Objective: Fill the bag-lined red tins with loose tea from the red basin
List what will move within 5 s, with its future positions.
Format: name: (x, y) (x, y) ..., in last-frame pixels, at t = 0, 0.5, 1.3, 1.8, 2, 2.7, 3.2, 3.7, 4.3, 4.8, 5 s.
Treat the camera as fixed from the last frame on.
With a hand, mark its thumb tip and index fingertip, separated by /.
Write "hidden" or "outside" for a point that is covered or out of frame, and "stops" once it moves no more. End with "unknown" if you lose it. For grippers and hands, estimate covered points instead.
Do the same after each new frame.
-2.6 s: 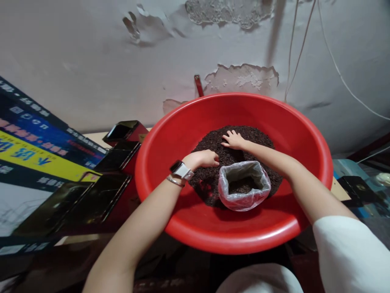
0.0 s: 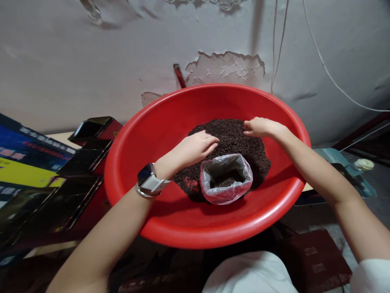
loose dark tea leaves: (227, 142) (227, 142) (229, 163) (219, 145) (219, 145) (224, 145) (221, 162) (223, 165) (222, 145) (217, 134) (221, 153)
left hand: (218, 146)/(221, 145) (209, 142)/(202, 149) (202, 136)/(197, 141) (197, 144)/(196, 145) stops
right hand: (244, 134)/(246, 132) (220, 147)/(218, 139) (220, 163)/(222, 160) (214, 137)/(215, 134) (206, 146)/(202, 137) (217, 139)/(221, 138) (208, 163)/(216, 168) (213, 179)/(218, 174) (218, 146)/(221, 139) (205, 134)/(209, 138) (206, 159)/(210, 163)

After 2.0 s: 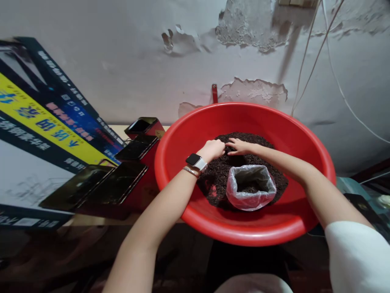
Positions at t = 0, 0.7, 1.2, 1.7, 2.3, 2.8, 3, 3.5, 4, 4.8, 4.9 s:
loose dark tea leaves: (241, 155) (245, 156) (252, 169) (253, 172) (241, 156) (245, 145) (251, 162) (253, 161) (244, 153) (244, 153) (242, 148)
left hand: (224, 152)/(223, 152) (225, 151)/(222, 153) (226, 151)/(223, 153) (225, 150)/(222, 152) (225, 152)/(223, 154) (224, 152)/(222, 155) (223, 152)/(222, 154) (223, 157)/(222, 156) (229, 153)/(220, 147) (241, 145)/(237, 146) (248, 142)/(245, 143)
right hand: (229, 155)/(225, 146) (239, 150)/(241, 150) (241, 168)/(245, 174) (244, 183)/(246, 180) (238, 157)/(240, 151) (237, 144)/(237, 148) (240, 164)/(240, 168) (246, 156)/(248, 172) (252, 148)/(254, 152) (249, 158)/(250, 152) (245, 162)/(245, 151)

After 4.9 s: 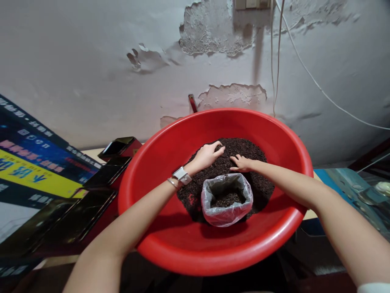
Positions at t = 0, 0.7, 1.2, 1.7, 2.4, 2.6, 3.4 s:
loose dark tea leaves: (222, 156) (221, 182) (222, 184) (221, 182) (224, 181) (224, 181) (221, 147)
left hand: (225, 150)/(224, 150) (235, 185)/(237, 178) (237, 188)/(234, 185) (230, 186)/(231, 183) (233, 184)/(234, 184) (233, 184)/(235, 186) (224, 157)/(217, 164)
right hand: (230, 169)/(231, 157) (233, 175)/(230, 160) (233, 174)/(230, 160) (234, 172)/(232, 162) (235, 173)/(234, 162) (235, 172)/(234, 162) (226, 149)/(228, 147)

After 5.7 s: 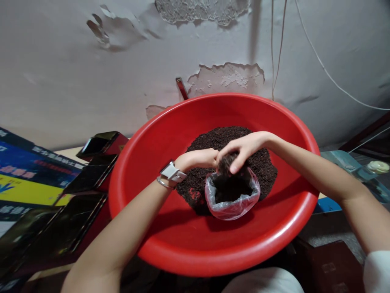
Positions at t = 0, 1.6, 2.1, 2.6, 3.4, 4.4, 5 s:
loose dark tea leaves: (229, 164) (225, 152) (225, 152) (230, 168) (226, 148) (231, 158) (219, 148)

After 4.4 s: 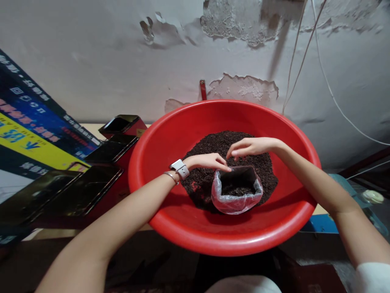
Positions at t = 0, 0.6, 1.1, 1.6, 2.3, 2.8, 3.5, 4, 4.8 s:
loose dark tea leaves: (240, 160) (226, 151) (234, 157) (245, 150) (231, 151) (231, 151) (241, 149) (235, 171) (231, 152)
right hand: (231, 157)/(227, 160) (222, 146)/(223, 135) (231, 160)/(229, 150) (236, 155)/(235, 150) (241, 141)/(242, 141) (235, 149)/(241, 144) (234, 151)/(236, 149) (231, 181)/(225, 173) (231, 192)/(231, 186)

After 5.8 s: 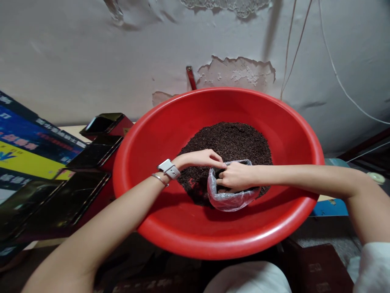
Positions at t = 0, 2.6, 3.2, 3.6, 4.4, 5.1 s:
loose dark tea leaves: (227, 145) (234, 162) (228, 145) (248, 158) (236, 153) (226, 146)
right hand: (222, 189)/(222, 185) (226, 168)/(219, 167) unknown

